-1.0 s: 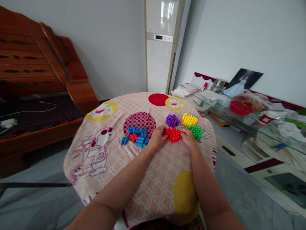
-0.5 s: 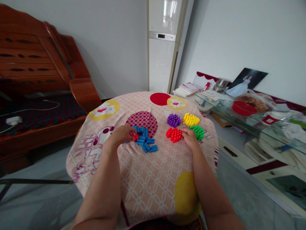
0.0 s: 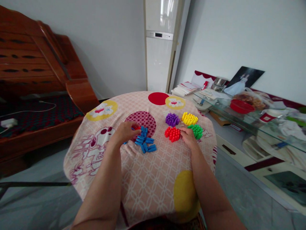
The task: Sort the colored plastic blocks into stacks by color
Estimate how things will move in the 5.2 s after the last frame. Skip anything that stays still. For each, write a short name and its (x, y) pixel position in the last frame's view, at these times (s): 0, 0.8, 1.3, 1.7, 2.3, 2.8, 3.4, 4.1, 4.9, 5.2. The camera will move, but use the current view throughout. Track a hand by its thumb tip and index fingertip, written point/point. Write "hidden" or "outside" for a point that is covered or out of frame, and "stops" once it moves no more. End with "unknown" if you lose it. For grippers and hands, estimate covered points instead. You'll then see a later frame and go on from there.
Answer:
red plastic block: (136, 128) (166, 134) hidden hidden hidden hidden hidden hidden hidden hidden
blue plastic block: hidden hidden hidden (145, 130) (175, 144) (190, 143) (191, 143) (189, 145) (190, 147) hidden
blue plastic block: hidden hidden hidden hidden hidden hidden (143, 129) (184, 148) (187, 148) (187, 148)
left hand: (139, 131)/(139, 130) (167, 138)/(167, 136) (147, 129)/(145, 127) (146, 129)/(148, 126) (172, 142)/(175, 140) (145, 125)/(146, 121) (142, 129)/(142, 124) (181, 145)/(186, 143) (183, 151)/(188, 145) (168, 135)/(172, 133)
right hand: (181, 132)/(175, 130) (181, 133)/(175, 131) (181, 133)/(175, 131) (181, 133)/(175, 130) (182, 140)/(179, 140) (191, 143)/(190, 144) (188, 143)/(190, 144) (197, 142)/(191, 144) (196, 142)/(191, 149) (196, 142)/(191, 147)

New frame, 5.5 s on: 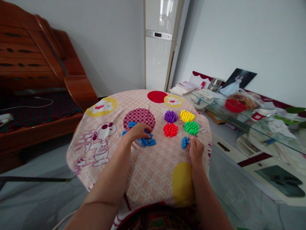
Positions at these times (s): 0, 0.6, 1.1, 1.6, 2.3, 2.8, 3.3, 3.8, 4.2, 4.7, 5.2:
blue plastic block: hidden (147, 127) (180, 137) (181, 140) (182, 139) hidden hidden hidden hidden hidden hidden
blue plastic block: hidden (149, 135) (149, 135) (149, 135) (149, 135) (173, 138) (181, 142) (182, 151) (180, 153) (182, 143) (182, 144)
left hand: (148, 135)/(151, 133) (145, 127)/(145, 128) (179, 141)/(181, 137) (180, 145)/(183, 138) (146, 136)/(149, 133) (172, 138)/(172, 138) (180, 145)/(179, 142) (180, 152)/(177, 150) (179, 154)/(178, 151) (182, 148)/(179, 146) (181, 149)/(180, 147)

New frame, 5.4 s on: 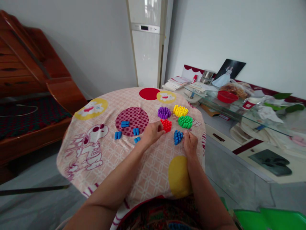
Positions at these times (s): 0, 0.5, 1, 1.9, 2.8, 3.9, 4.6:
blue plastic block: (136, 132) (138, 133) (171, 137) (173, 134) hidden hidden hidden
blue plastic block: (125, 124) (125, 124) (125, 124) (125, 124) (130, 121) (171, 135) hidden
left hand: (163, 132)/(161, 132) (140, 129)/(139, 127) (171, 137)/(171, 138) (172, 138)/(175, 133) (134, 123)/(132, 120) (172, 141)/(172, 134) (119, 137)/(118, 136)

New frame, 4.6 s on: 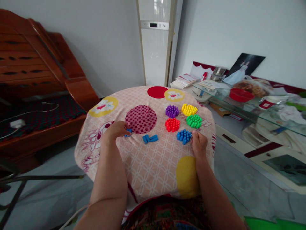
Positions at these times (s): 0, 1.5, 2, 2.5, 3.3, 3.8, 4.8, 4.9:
blue plastic block: (128, 132) (180, 143) (180, 137) hidden hidden hidden hidden hidden
blue plastic block: (153, 139) (153, 139) (153, 139) (153, 139) (173, 135) (177, 136) hidden hidden
blue plastic block: (146, 139) (146, 139) (146, 139) (146, 139) (146, 139) (152, 140) (164, 140) (165, 138)
left hand: (129, 134)/(127, 133) (177, 146)/(179, 143) (178, 141)/(178, 140) (151, 131)/(151, 131) (172, 137)/(175, 134) (166, 131)/(168, 127) (163, 146)/(167, 139) (162, 142)/(167, 138)

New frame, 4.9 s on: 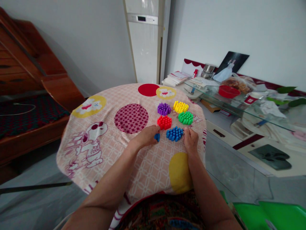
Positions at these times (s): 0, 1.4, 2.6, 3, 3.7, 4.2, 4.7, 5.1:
blue plastic block: (157, 137) (169, 131) hidden hidden hidden hidden hidden hidden
cluster of green blocks: (185, 118) (185, 118) (185, 118) (160, 123) (145, 129) (144, 129) (143, 134) hidden
cluster of yellow blocks: (181, 107) (181, 107) (181, 107) (181, 107) (181, 107) (152, 113) (140, 119) hidden
cluster of purple blocks: (164, 109) (164, 109) (164, 109) (164, 109) (164, 109) (147, 109) hidden hidden
left hand: (155, 141)/(159, 136) (168, 126)/(170, 128) (181, 147)/(185, 135) (145, 120)/(144, 111) (133, 113)/(130, 109) (133, 111)/(131, 108) (129, 105)/(128, 102) (149, 102)/(148, 97)
right hand: (187, 128)/(185, 136) (186, 128)/(185, 136) (198, 114)/(197, 113) (161, 112)/(160, 110) (190, 102)/(191, 100) (150, 107)/(150, 105) (140, 101)/(137, 99) (157, 122)/(155, 116)

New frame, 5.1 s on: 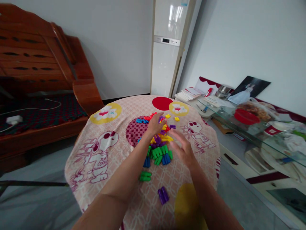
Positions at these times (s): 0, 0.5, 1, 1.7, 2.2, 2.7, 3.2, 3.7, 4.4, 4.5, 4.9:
yellow plastic block: (168, 116) (168, 116) (168, 116) (168, 116) (168, 116) (168, 116) (168, 116) (161, 114) (155, 119) stops
left hand: (164, 119)/(163, 113) (166, 157)/(168, 150) (149, 161)/(148, 141) (142, 129)/(140, 117) (135, 123)/(135, 119) (129, 122)/(132, 121) (130, 120)/(130, 118) (131, 119)/(132, 118) stops
right hand: (171, 145)/(168, 136) (164, 196)/(158, 191) (176, 128)/(177, 123) (152, 125)/(149, 124) (158, 151)/(157, 140) (134, 194)/(128, 171) (144, 146)/(141, 138) (161, 114)/(161, 112) (163, 120)/(162, 121) (162, 122)/(160, 121) (163, 124)/(163, 124)

